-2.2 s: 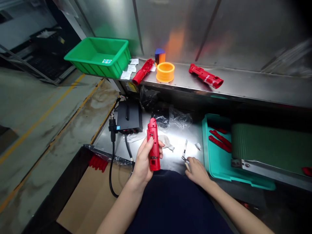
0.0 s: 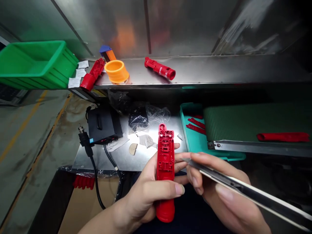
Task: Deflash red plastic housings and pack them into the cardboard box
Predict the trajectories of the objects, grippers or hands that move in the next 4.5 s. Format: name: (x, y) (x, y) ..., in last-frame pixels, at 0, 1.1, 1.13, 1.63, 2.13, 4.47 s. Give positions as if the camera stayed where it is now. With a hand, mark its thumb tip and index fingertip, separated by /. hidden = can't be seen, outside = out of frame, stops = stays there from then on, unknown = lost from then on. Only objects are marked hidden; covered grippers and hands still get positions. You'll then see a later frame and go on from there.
red plastic housing: (165, 172) (163, 188) (163, 188) (163, 186) (163, 187) (143, 171)
slim utility knife: (249, 191) (234, 221) (234, 221) (231, 215) (230, 219) outside
left hand: (186, 194)/(182, 148) (188, 217)/(184, 167) (187, 217)/(184, 167) (185, 218)/(184, 168) (184, 219)/(184, 170) (176, 187)/(162, 163)
right hand: (222, 185)/(195, 158) (190, 192)/(184, 194) (190, 192)/(184, 193) (189, 189)/(184, 188) (191, 191)/(183, 195) (188, 226)/(173, 209)

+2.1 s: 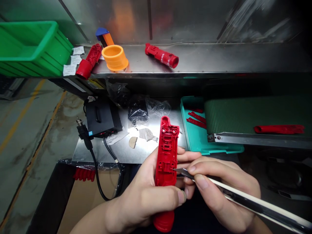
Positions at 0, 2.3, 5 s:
red plastic housing: (166, 173) (145, 157) (126, 159)
slim utility knife: (244, 198) (210, 208) (228, 194)
left hand: (190, 203)/(188, 157) (181, 173)/(166, 148) (163, 166)/(146, 146)
right hand: (196, 176)/(189, 179) (194, 209)/(179, 192) (195, 175)/(194, 167)

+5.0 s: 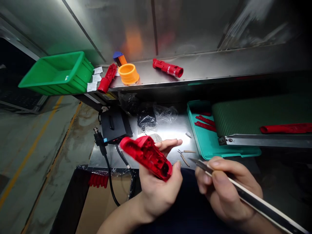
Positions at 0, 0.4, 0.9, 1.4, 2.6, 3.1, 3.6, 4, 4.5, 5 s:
red plastic housing: (147, 157) (154, 149) (192, 171) (217, 191) (210, 196) (222, 196) (214, 197) (223, 207) (172, 201) (109, 168)
slim utility knife: (246, 195) (178, 136) (184, 135) stops
orange-handled screwdriver: (243, 177) (243, 177) (243, 177) (254, 215) hidden outside (277, 218) (259, 178) (241, 180) (241, 180)
left hand: (179, 164)/(164, 145) (158, 141)/(161, 142) (197, 163)/(194, 160) (226, 201)/(219, 188) (215, 207)/(215, 197) (234, 212)/(222, 199) (226, 194)/(212, 187) (220, 192)/(225, 192) (160, 183)/(175, 181) (105, 155)/(113, 152)
right hand: (210, 173)/(207, 164) (176, 139)/(177, 137) (243, 175)/(244, 173) (266, 230)/(264, 228) unknown

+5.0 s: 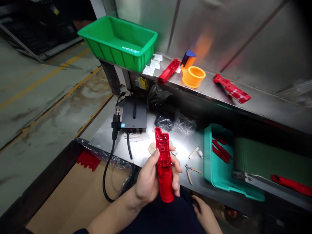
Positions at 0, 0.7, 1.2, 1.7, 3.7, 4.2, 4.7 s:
red plastic housing: (164, 165) (212, 177) (203, 153) (224, 172) (258, 127) (271, 133) (262, 156)
left hand: (157, 148)/(175, 150) (202, 158)/(221, 149) (205, 144)/(200, 137) (209, 178)/(202, 165) unknown
right hand: (193, 203)/(190, 197) (195, 174)/(190, 170) (210, 184)/(216, 161) (253, 174)/(246, 161) (263, 126)/(256, 128) (277, 137)/(263, 128) (309, 153)/(298, 145)

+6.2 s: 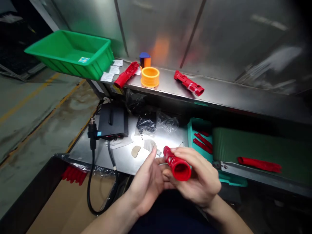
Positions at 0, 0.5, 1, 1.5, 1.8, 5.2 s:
red plastic housing: (176, 164) (189, 154) (157, 152) (149, 155) (117, 162) (10, 181)
black heat gun: (93, 134) (93, 134) (93, 134) (93, 134) (93, 134) (92, 173)
left hand: (158, 149)/(173, 160) (165, 156)/(176, 171) (162, 144)/(161, 138) (160, 154)/(150, 146) (124, 155)/(121, 151) (7, 186)/(18, 197)
right hand: (167, 170)/(171, 156) (176, 160)/(189, 149) (165, 187)/(174, 172) (175, 175)/(172, 176) (145, 152)/(144, 152) (88, 183)/(77, 179)

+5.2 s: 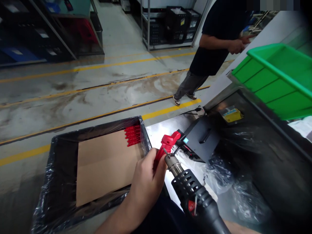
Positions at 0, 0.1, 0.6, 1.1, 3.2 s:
red plastic housing: (165, 148) (165, 148) (166, 147) (152, 151) hidden
black heat gun: (196, 198) (196, 198) hidden hidden (262, 189)
left hand: (167, 155)/(160, 168) (167, 156)/(159, 168) (167, 154)/(160, 167) (152, 147)/(154, 154) unknown
right hand: (191, 208)/(185, 190) (187, 198)/(182, 184) unknown

